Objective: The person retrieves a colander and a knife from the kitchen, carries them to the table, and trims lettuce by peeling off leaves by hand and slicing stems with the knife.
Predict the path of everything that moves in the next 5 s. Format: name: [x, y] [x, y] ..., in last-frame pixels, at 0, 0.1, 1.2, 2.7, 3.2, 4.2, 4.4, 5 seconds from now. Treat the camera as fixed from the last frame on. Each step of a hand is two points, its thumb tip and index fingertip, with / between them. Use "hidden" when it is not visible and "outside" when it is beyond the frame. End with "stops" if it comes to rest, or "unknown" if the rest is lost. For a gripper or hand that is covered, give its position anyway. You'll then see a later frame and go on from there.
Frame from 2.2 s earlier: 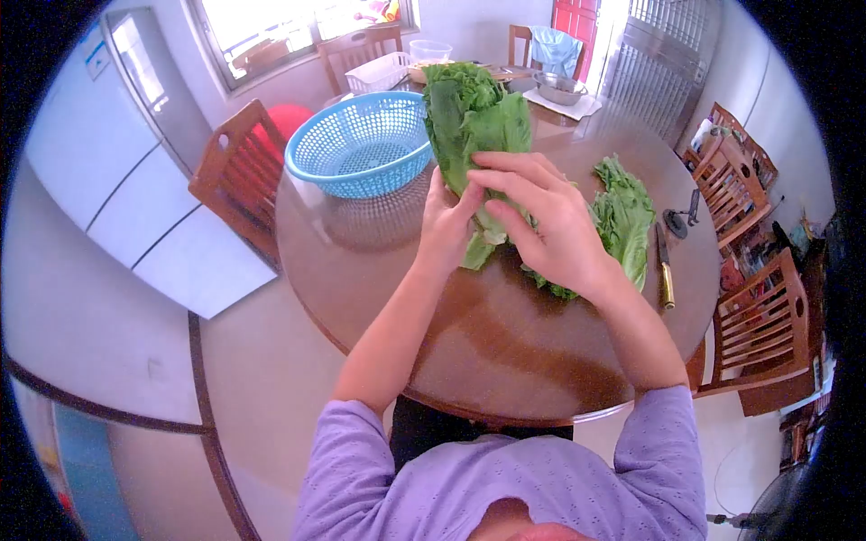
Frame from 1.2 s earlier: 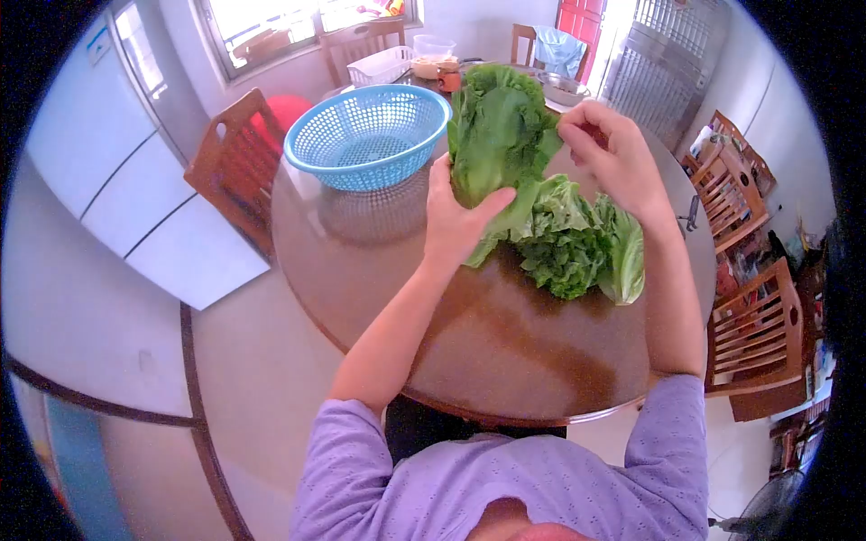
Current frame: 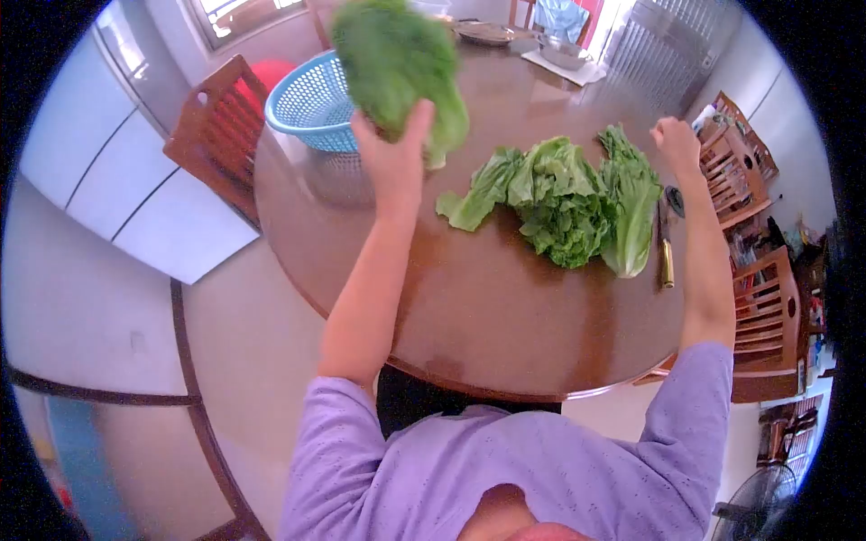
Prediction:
head of romaine lettuce: [399, 70] [376, 84] [357, 81] [387, 88] [401, 91] [445, 103] [456, 97] [438, 143]
knife with a gold-colored handle: [666, 243] [666, 243] [666, 243] [666, 243] [666, 243] [674, 243] [673, 245] [581, 160]
loose outer lettuce leaf: [479, 191] [479, 191] [553, 69] [498, 136] [624, 144] stops
left hand: [429, 107]/[383, 92] [377, 100]/[376, 91] [323, 111]/[366, 79] [350, 113]/[401, 85] [366, 116]/[410, 89] [420, 115]/[448, 101] [439, 118]/[458, 99] [428, 144]/[453, 125]
right hand: [660, 133]/[658, 127] [641, 116]/[642, 104] [618, 64]/[602, 47] [532, 134]/[519, 119] [623, 137]/[620, 126] [660, 251]/[673, 250] [674, 255]/[687, 244] [547, 201]/[551, 196]

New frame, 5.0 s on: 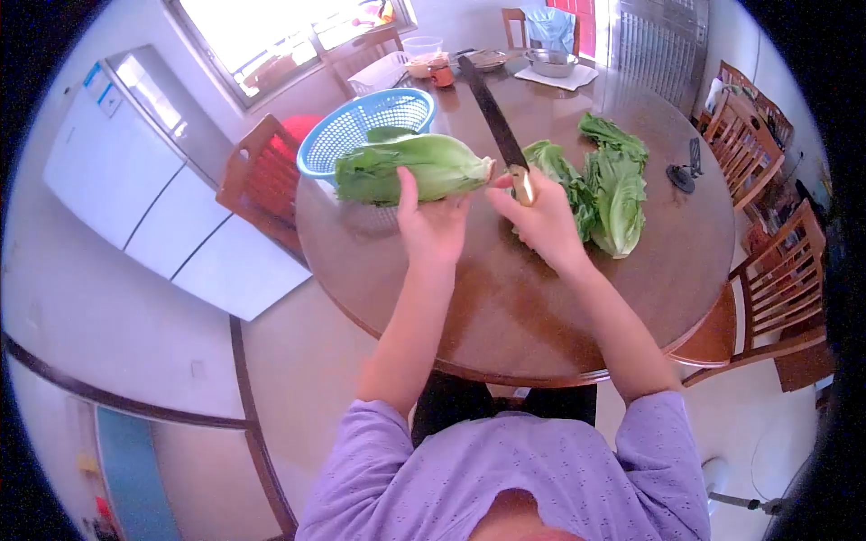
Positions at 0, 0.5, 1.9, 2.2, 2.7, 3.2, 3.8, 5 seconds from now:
head of romaine lettuce: [410, 168] [375, 196] [406, 237] [405, 241] [405, 242] [405, 242] [399, 246] [334, 187]
knife with a gold-colored handle: [509, 151] [488, 148] [500, 233] [494, 245] [489, 249] [487, 245] [472, 238] [494, 259]
left hand: [397, 170]/[423, 152] [398, 249]/[408, 227] [419, 250]/[411, 192] [420, 251]/[412, 198] [421, 251]/[411, 202] [422, 251]/[413, 205] [416, 246]/[408, 222] [317, 175]/[325, 148]
right hand: [494, 192]/[504, 189] [454, 180]/[457, 197] [509, 254]/[514, 244] [507, 262]/[514, 255] [501, 270]/[510, 261] [494, 260]/[504, 256] [493, 255]/[494, 247] [503, 273]/[511, 263]

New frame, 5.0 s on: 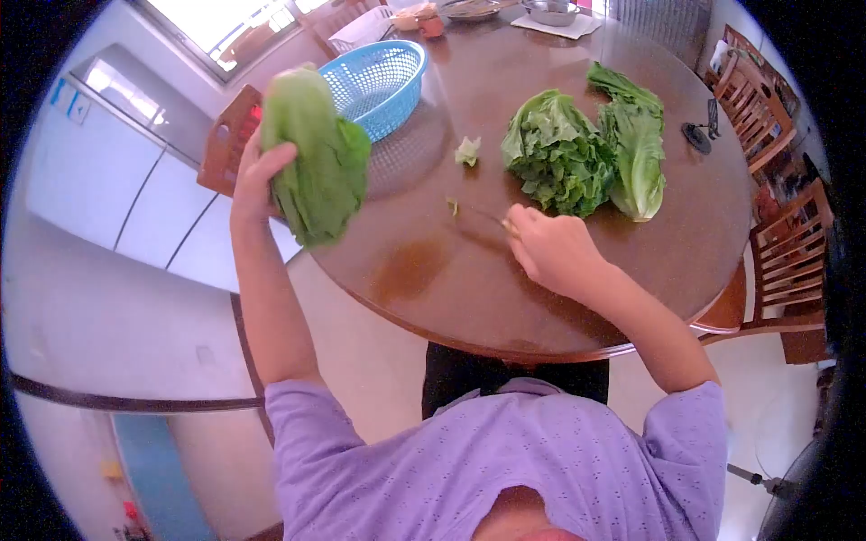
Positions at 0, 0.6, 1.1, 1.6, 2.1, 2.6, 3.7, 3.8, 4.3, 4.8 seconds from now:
head of romaine lettuce: [314, 156] [332, 129] [350, 146] [359, 144] [382, 140] [406, 140] [394, 133] [386, 138] [382, 139] [405, 129]
knife with a gold-colored handle: [503, 223] [509, 250] stops
lettuce stem end: [468, 151] [468, 151] [535, 118] [591, 95] [634, 80] hidden hidden hidden hidden hidden
lettuce leaf: hidden hidden hidden hidden hidden hidden [462, 55] [457, 47] [333, 126] [333, 126]
left hand: [291, 145]/[301, 112] [274, 125]/[297, 83] [291, 135]/[317, 99] [309, 132]/[338, 96] [336, 119]/[371, 89] [362, 119]/[392, 99] [343, 121]/[378, 93] [330, 125]/[369, 89] [328, 127]/[367, 88] [338, 113]/[376, 86]
right hand: [515, 240]/[524, 229] [488, 226]/[483, 212] [461, 152]/[452, 145] [473, 103]/[470, 96] [637, 91]/[637, 75] [625, 100]/[621, 65] [457, 10]/[443, 9] [452, 1]/[438, 1] [348, 49]/[355, 36] [366, 91]/[373, 74]

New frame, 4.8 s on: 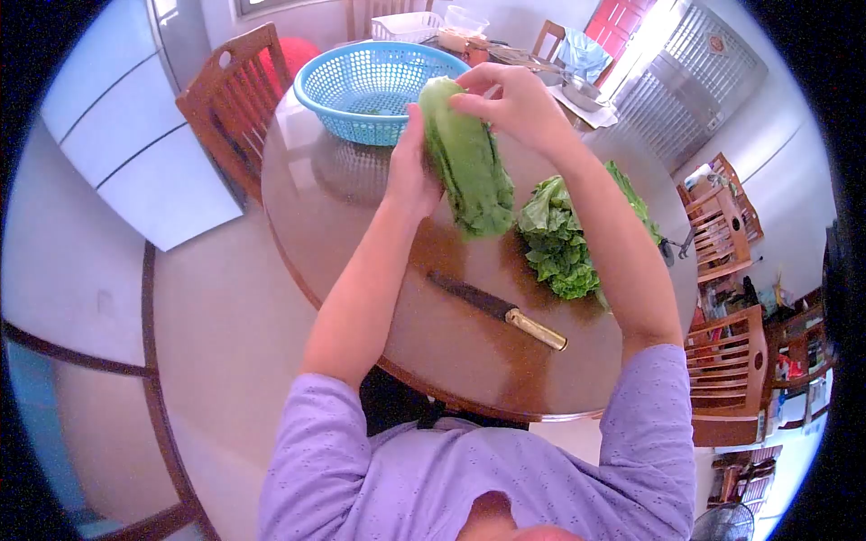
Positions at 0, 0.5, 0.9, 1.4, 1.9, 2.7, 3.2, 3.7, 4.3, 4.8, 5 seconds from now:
head of romaine lettuce: [467, 157] [472, 148] [463, 149] [552, 156] [671, 169] [706, 193] [650, 154] [577, 146] [551, 146] [567, 164] [566, 165]
blue plastic colander: [376, 92] [376, 92] [376, 92] [376, 92] [376, 92] [394, 88] [408, 117] stops
left hand: [412, 104]/[456, 98] [443, 117]/[445, 100] [447, 115]/[433, 105] [445, 115]/[469, 105] [461, 119]/[491, 113] [427, 134]/[429, 113] [559, 116]/[540, 85] [546, 130]/[539, 102] [560, 179]/[523, 102] [574, 201]/[548, 114] [572, 194]/[541, 113]
right hand: [456, 100]/[462, 85] [483, 80]/[476, 79] [481, 117]/[494, 94] [595, 154]/[566, 138] [702, 195]/[690, 157] [733, 214]/[735, 185] [697, 176]/[673, 138] [604, 160]/[598, 123] [576, 179]/[601, 121] [609, 172]/[619, 148] [623, 165]/[624, 149]

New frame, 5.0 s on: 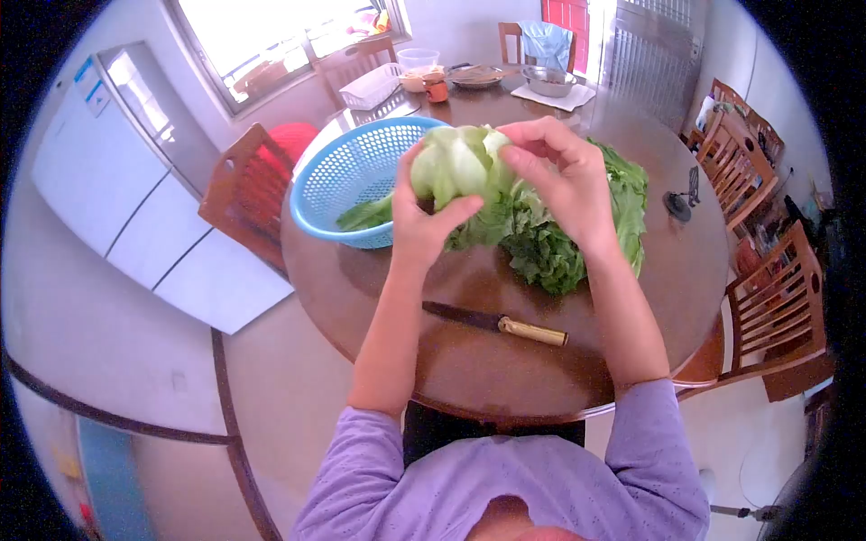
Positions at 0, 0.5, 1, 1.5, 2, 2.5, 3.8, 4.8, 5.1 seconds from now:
head of romaine lettuce: [460, 179] [437, 193] [435, 206] [415, 212] [405, 222] [432, 186] [527, 173] [485, 168] [465, 183]
lettuce leaf: [503, 169] [518, 167] [517, 187] [548, 168] [418, 95] [319, 224] [319, 224] hidden hidden
lettuce leaf: hidden hidden hidden hidden hidden hidden [452, 189] [375, 208] [375, 208]
left hand: [479, 200]/[431, 142] [399, 180]/[417, 149] [379, 173]/[425, 144] [356, 181]/[404, 141] [346, 185]/[400, 143] [426, 175]/[399, 144] [383, 163]/[390, 148] [481, 201]/[438, 137] [485, 217]/[448, 150]
right hand: [507, 151]/[505, 135] [553, 114]/[537, 105] [541, 120]/[523, 113] [583, 109]/[559, 102] [436, 40]/[438, 35] [437, 227]/[460, 130] [562, 176]/[498, 122] [496, 204]/[493, 117] [478, 221]/[479, 129]

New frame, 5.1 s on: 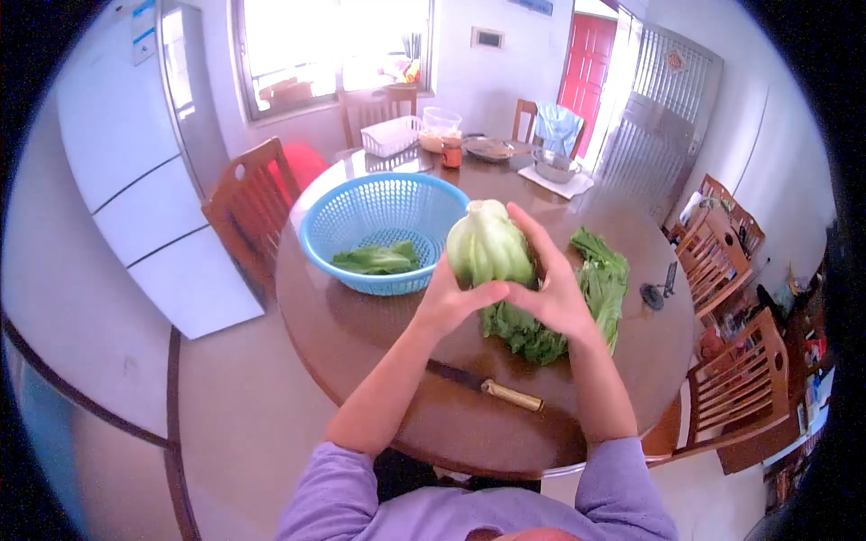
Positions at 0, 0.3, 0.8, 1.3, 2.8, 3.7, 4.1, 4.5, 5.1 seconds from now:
head of romaine lettuce: [491, 254] [467, 257] [419, 242] [415, 304] [511, 290] [436, 337] stops
knife with a gold-colored handle: [480, 384] [480, 384] [480, 381] [536, 329] [572, 283] [497, 380] [493, 376] [480, 368] [476, 363]
left hand: [505, 287]/[479, 221] [467, 254]/[461, 218] [404, 213]/[412, 187] [435, 332]/[414, 261] [521, 320]/[514, 260] [444, 360]/[444, 326] [440, 362]/[450, 322] [441, 361]/[450, 325] [443, 361]/[443, 331]
right hand: [498, 290]/[513, 210] [510, 281]/[533, 224] [498, 398]/[508, 379] [543, 364]/[542, 356] [591, 333]/[594, 301] [522, 394]/[515, 379] [514, 388]/[509, 385] [500, 383]/[504, 383] [505, 389]/[504, 379]

